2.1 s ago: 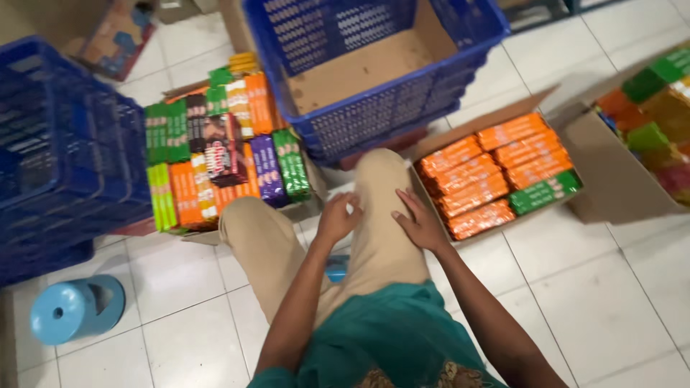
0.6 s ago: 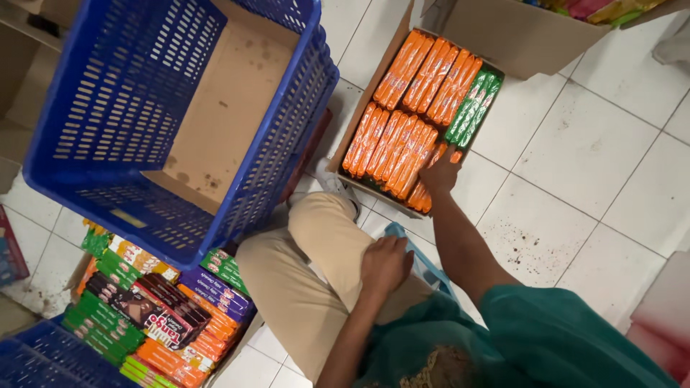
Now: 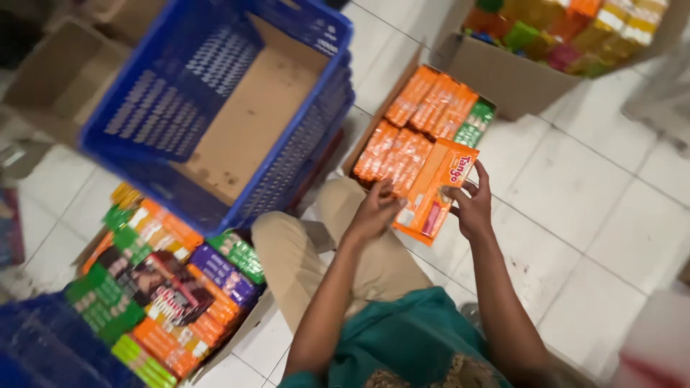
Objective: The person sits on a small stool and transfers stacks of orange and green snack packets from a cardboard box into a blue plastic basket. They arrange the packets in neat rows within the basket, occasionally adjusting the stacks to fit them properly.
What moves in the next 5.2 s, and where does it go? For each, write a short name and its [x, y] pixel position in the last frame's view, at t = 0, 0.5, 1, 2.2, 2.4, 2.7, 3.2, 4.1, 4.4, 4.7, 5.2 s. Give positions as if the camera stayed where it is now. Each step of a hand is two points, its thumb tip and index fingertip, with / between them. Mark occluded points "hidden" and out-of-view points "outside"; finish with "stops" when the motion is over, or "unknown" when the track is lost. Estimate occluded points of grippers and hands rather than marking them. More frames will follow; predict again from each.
stack of orange Tango packets: [437, 191] [260, 182] [242, 145] [276, 187] [279, 189] [263, 184] stops
stack of orange Tango packets: [411, 166] [411, 166] [411, 166] [411, 166] [411, 166] [411, 166] [411, 166] [420, 169] [418, 172] [413, 178] [249, 145]
left hand: [406, 201]/[391, 181] [271, 194]/[239, 160] [262, 164]/[245, 140] [280, 201]/[274, 188] [276, 200]/[275, 188] [258, 187]/[261, 185] [347, 222]/[345, 206] [369, 219]/[364, 211] [368, 219]/[363, 211] [372, 203]/[356, 187] [255, 158]/[226, 132]
right hand: [445, 189]/[477, 163] [316, 160]/[319, 134] [287, 186]/[283, 168] [286, 182]/[281, 169] [288, 181]/[284, 170] [287, 183]/[283, 168] [360, 173]/[365, 155] [399, 179]/[425, 167] [400, 176]/[433, 165] [421, 196]/[440, 171] [297, 151]/[296, 127]

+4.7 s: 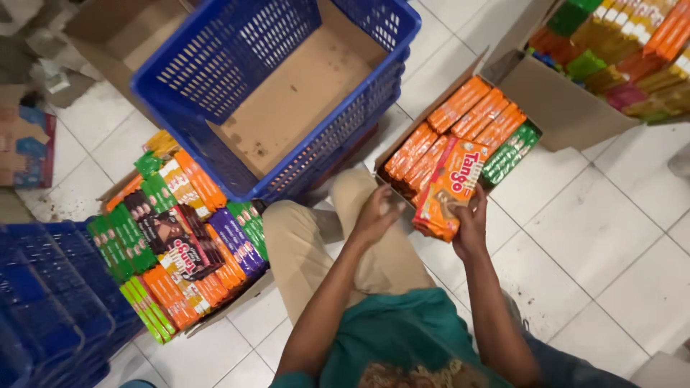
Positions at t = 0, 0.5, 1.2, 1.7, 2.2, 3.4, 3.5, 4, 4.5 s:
stack of orange Tango packets: [450, 188] [295, 128] [275, 144] [278, 152] [283, 156] [277, 148] stops
left hand: [404, 206]/[388, 186] [299, 141]/[273, 109] [284, 161]/[278, 136] [286, 169]/[282, 147] [291, 174]/[283, 154] [380, 218]/[378, 205] stops
right hand: [454, 207]/[477, 185] [343, 141]/[344, 116] [300, 136]/[306, 132] [294, 135]/[303, 132] [293, 137]/[302, 133] [415, 180]/[425, 165] [421, 177]/[420, 170] [414, 161]/[437, 161] [427, 179]/[452, 164]

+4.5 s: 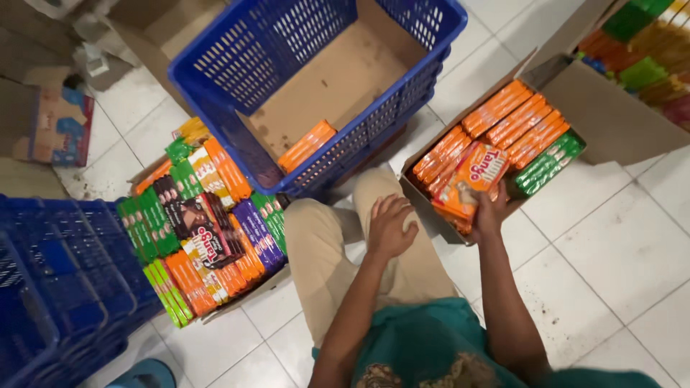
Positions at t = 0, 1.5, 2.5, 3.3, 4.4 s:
stack of orange Tango packets: [470, 181] [288, 100] [291, 127] stops
left hand: [414, 223]/[414, 208] [298, 121]/[285, 97] [308, 137]/[287, 121] [318, 124]/[322, 119] [418, 217]/[413, 202]
right hand: [464, 189]/[491, 175] [325, 152]/[333, 151] [319, 141]/[328, 143] [320, 144]/[322, 135] [428, 172]/[438, 157]

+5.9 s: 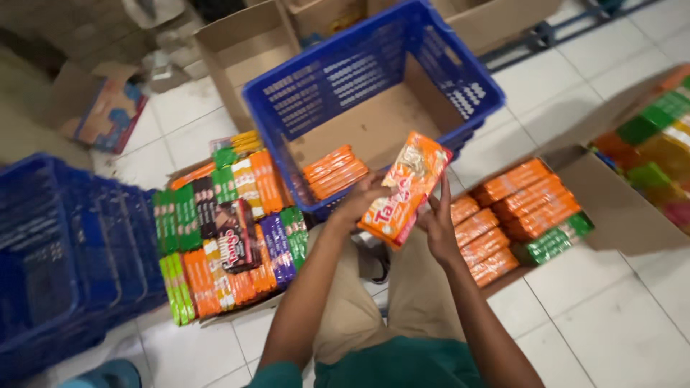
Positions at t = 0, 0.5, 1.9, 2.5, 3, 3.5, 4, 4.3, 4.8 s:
stack of orange Tango packets: [405, 190] [331, 94] [320, 146] stops
stack of green Tango packets: [558, 238] [558, 238] [558, 238] [558, 238] [558, 238] [566, 229] [551, 239] [523, 264] [487, 269]
left hand: [398, 192]/[394, 176] [338, 124]/[322, 97] [335, 166]/[323, 146] [395, 164]/[398, 159] [443, 267]/[439, 254] [447, 262]/[439, 250] [451, 261]/[443, 248] [451, 260]/[442, 249] [457, 251]/[439, 236]
right hand: [421, 207]/[445, 174] [359, 166]/[366, 164] [354, 162]/[366, 159] [389, 183]/[392, 171] [470, 270]/[475, 268] [528, 230]/[556, 240] [527, 233]/[569, 250] [525, 263]/[535, 275] [499, 293]/[505, 275]

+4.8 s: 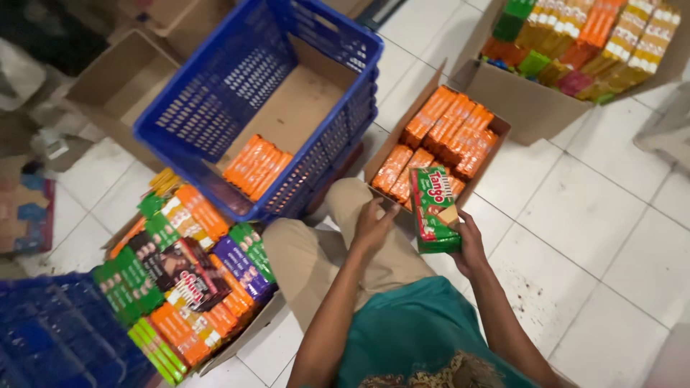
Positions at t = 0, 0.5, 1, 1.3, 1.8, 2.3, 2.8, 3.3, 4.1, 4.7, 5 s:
stack of green Tango packets: [434, 209] [300, 155] [228, 128] [234, 147] [236, 153] [227, 147] stops
stack of orange Tango packets: [465, 134] [465, 134] [465, 134] [465, 134] [465, 134] [465, 134] [465, 134] [465, 134] [469, 126] [469, 142] [436, 170]
left hand: [399, 206]/[382, 199] [301, 159]/[265, 137] [239, 138]/[227, 111] [249, 155]/[232, 132] [253, 155]/[235, 143] [274, 172]/[269, 176] [345, 192]/[345, 187] [388, 215]/[384, 212] [396, 194]/[386, 199] [406, 194]/[391, 197] [387, 194]/[391, 187]
right hand: [451, 226]/[453, 208] [357, 181]/[355, 160] [273, 173]/[285, 167] [272, 168]/[285, 165] [277, 172]/[286, 166] [272, 172]/[282, 171] [350, 191]/[345, 176] [435, 203]/[438, 199] [451, 129]/[466, 131] [466, 148]/[484, 140] [446, 184]/[455, 159]

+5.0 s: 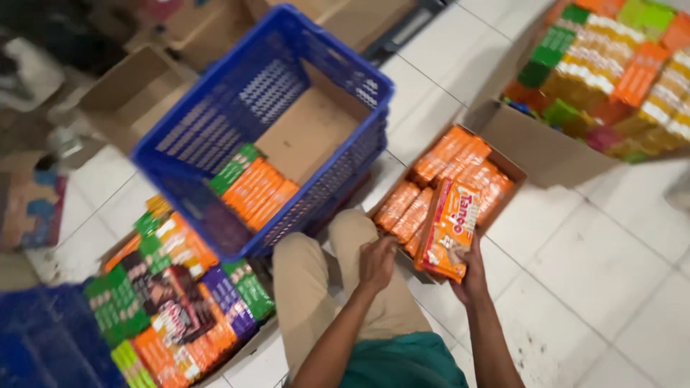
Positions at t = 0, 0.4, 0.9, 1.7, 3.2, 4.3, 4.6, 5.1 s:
stack of orange Tango packets: [448, 230] [337, 230] [241, 143] [334, 174] [322, 169] stops
stack of orange Tango packets: [465, 161] [465, 161] [465, 161] [465, 161] [465, 161] [464, 158] [468, 159] [469, 174]
left hand: [393, 250]/[398, 242] [332, 244]/[319, 217] [248, 162]/[221, 139] [337, 190]/[327, 163] [346, 240]/[341, 217] [398, 249]/[380, 241] [400, 249]/[379, 240] [403, 245]/[384, 235]
right hand: [458, 250]/[470, 221] [350, 253]/[360, 206] [306, 169]/[313, 171] [298, 176]/[305, 174] [341, 220]/[334, 201] [447, 165]/[453, 161] [453, 159]/[466, 162] [464, 179]/[464, 176]

